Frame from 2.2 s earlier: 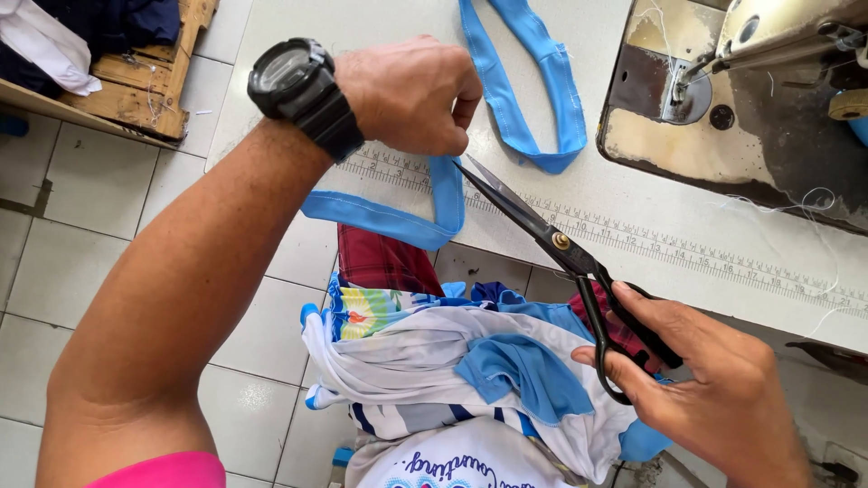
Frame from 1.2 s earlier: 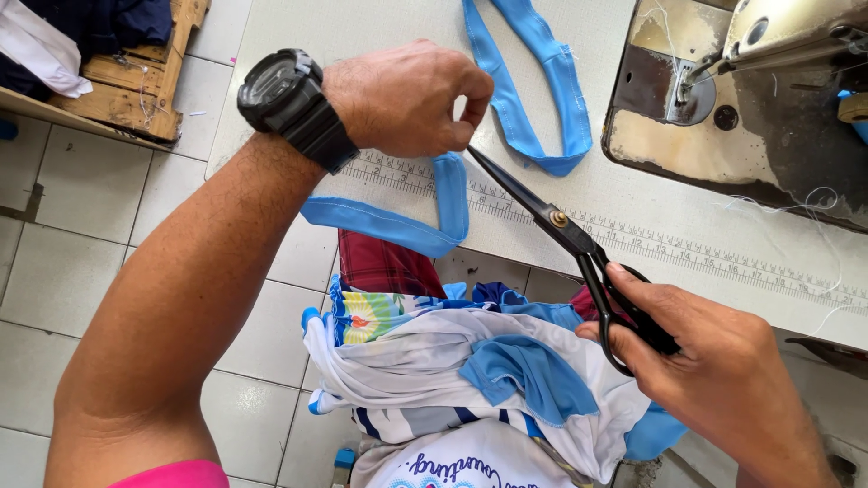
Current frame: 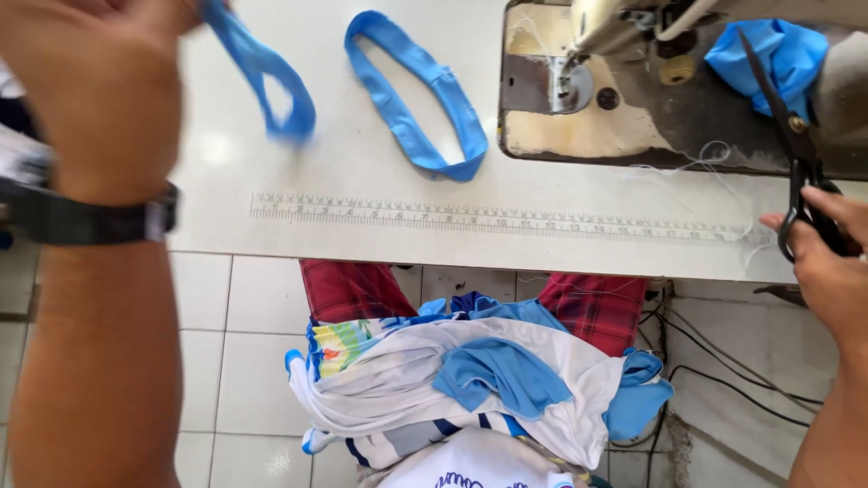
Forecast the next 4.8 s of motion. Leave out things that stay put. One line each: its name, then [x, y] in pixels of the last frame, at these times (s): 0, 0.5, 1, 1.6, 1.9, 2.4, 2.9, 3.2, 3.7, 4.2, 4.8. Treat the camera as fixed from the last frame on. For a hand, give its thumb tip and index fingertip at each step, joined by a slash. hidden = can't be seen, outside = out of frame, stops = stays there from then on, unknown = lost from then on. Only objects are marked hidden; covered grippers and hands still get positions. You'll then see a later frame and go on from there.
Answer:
black tailor scissors: [797, 138] [822, 114] [768, 118] [769, 121] [803, 156] stops
light blue fabric loop: [269, 79] hidden hidden [325, 2] stops
light blue fabric loop: [415, 95] [415, 95] [415, 95] [415, 95] [456, 125] [574, 169] [506, 190] [632, 192] [595, 243] [772, 224] [772, 224]
right hand: [782, 212]/[801, 200] [816, 184]/[827, 162] [783, 178]/[794, 154] [799, 189]/[814, 169] [737, 228]/[760, 203] [611, 236]/[652, 154] [701, 361]/[714, 319] [732, 351]/[806, 252] [736, 246]/[732, 220] outside [678, 479]/[677, 477]

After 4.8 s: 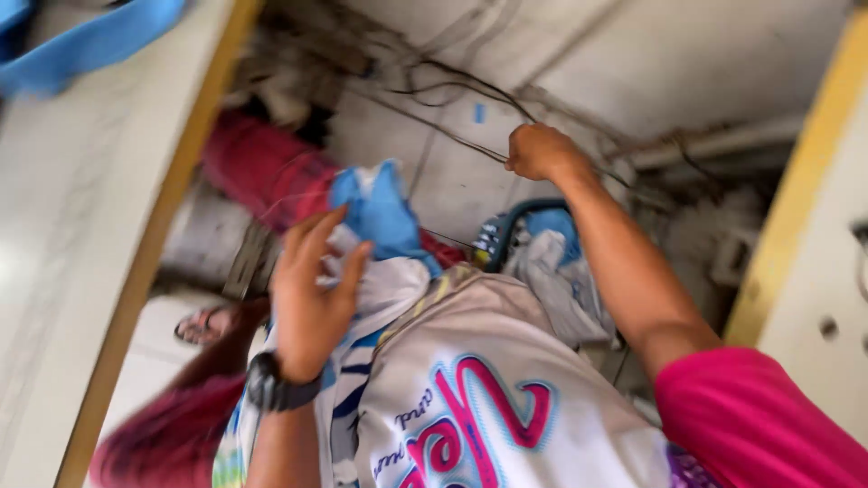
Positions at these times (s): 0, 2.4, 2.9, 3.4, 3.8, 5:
right hand: [510, 161]/[512, 158] outside unknown

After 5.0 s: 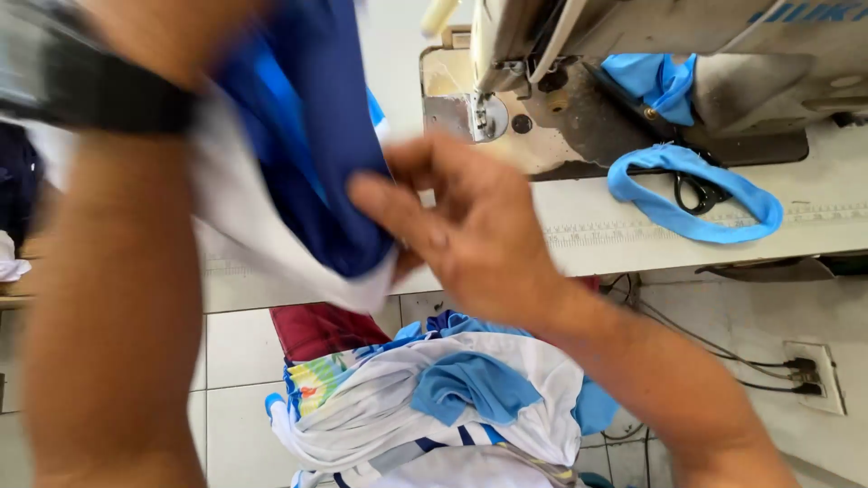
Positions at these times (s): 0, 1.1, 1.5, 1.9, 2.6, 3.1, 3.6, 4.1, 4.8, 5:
light blue fabric loop: [176, 132] [176, 132] [176, 132] [176, 132] [176, 132] [176, 132] [176, 132] [406, 195] [351, 191] [353, 197]
white shirt with navy panel and light blue sleeves: [292, 163] [325, 216] [312, 204] [296, 189] [307, 169] [335, 140] stops
left hand: [282, 19]/[280, 15] [352, 141]/[321, 99] [288, 66]/[284, 75] [384, 40]/[346, 20] [475, 179]/[457, 95] [516, 171]/[488, 68] [488, 186]/[468, 95] [436, 101]/[465, 120] [185, 91]/[302, 73] [193, 104]/[327, 88]
right hand: [363, 196]/[363, 177] [454, 254]/[456, 252] [468, 244]/[464, 238] [444, 252]/[443, 203] [473, 225]/[463, 203] [506, 210]/[495, 189] [499, 212]/[492, 192] [455, 257]/[456, 179] [415, 257]/[403, 215] [407, 255]/[410, 234]

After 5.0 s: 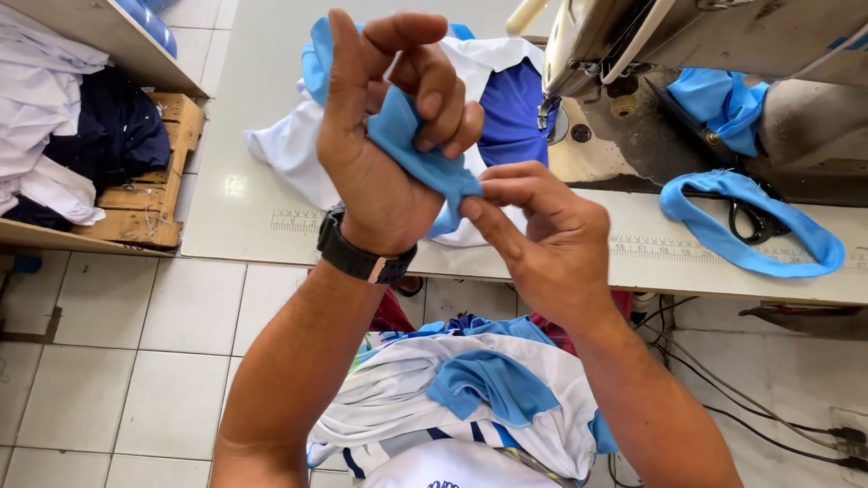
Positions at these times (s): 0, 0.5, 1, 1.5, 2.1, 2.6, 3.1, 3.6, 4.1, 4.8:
black tailor scissors: [719, 149] [719, 149] [719, 149] [719, 149] [719, 149] [719, 149] [719, 149] [742, 186] [651, 274] [744, 246]
light blue fabric loop: [423, 160] [533, 223] [463, 204] [464, 238] [466, 235] [434, 244] [441, 238] [448, 226] [462, 228] [465, 229]
light blue fabric loop: [751, 224] [751, 224] [751, 224] [751, 224] [751, 224] [748, 223] [820, 190] [816, 206] stops
left hand: [339, 30]/[443, 33] [520, 254]/[499, 259] [493, 169]/[498, 156] [502, 215]/[495, 202] [504, 220]/[504, 208] [475, 223]/[485, 209] [482, 209]/[494, 196] [470, 201]/[482, 193] [497, 204]/[511, 194] [501, 205]/[505, 197]
right hand: [467, 211]/[473, 193] [559, 215]/[554, 205] [532, 242]/[543, 223] [528, 236]/[536, 224] [568, 233]/[572, 211] [667, 231]/[716, 186] [860, 179]/outside [686, 151]/[680, 120] [565, 262]/[585, 228] [636, 180]/[662, 162]

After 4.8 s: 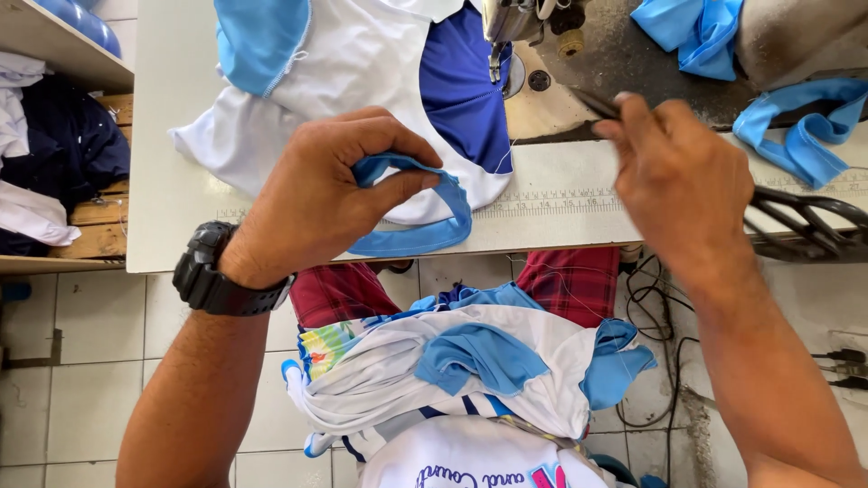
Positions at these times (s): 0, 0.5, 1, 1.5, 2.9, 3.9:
black tailor scissors: [719, 183] [721, 128] stops
light blue fabric loop: [411, 206] [407, 194] [383, 160] [434, 132] [453, 135] [459, 118]
left hand: [434, 177]/[437, 168] [431, 163]/[430, 156] [412, 66]/[417, 62] [457, 50]/[461, 54] [479, 67]/[481, 61] [473, 30]/[480, 47]
right hand: [596, 125]/[623, 101] [609, 124]/[610, 101] [446, 194]/[433, 177] [493, 153]/[477, 135] [494, 160]/[486, 144] [492, 134]/[489, 117]

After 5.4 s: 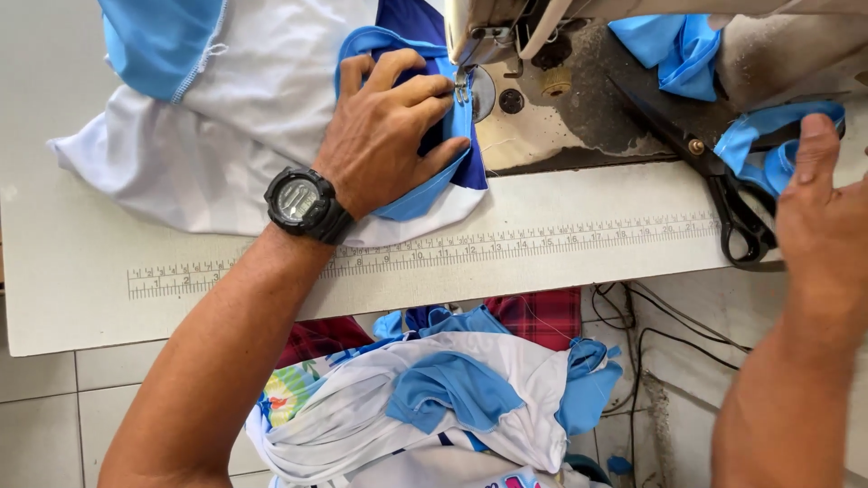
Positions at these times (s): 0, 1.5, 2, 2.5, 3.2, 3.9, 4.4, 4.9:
light blue fabric loop: [414, 125] [410, 124] [402, 132] [401, 108] [395, 155] [458, 240] [430, 177] [453, 173]
white shirt with navy panel and light blue sleeves: [264, 108] [264, 108] [264, 108] [264, 108] [264, 108] [264, 108] [283, 114] [288, 129]
left hand: [468, 147]/[446, 108] [459, 144]/[450, 101] [449, 145]/[443, 108] [321, 75]/[330, 55] [331, 197]/[303, 76] [360, 162]/[399, 140] [366, 319]/[365, 320] [334, 219]/[305, 245]

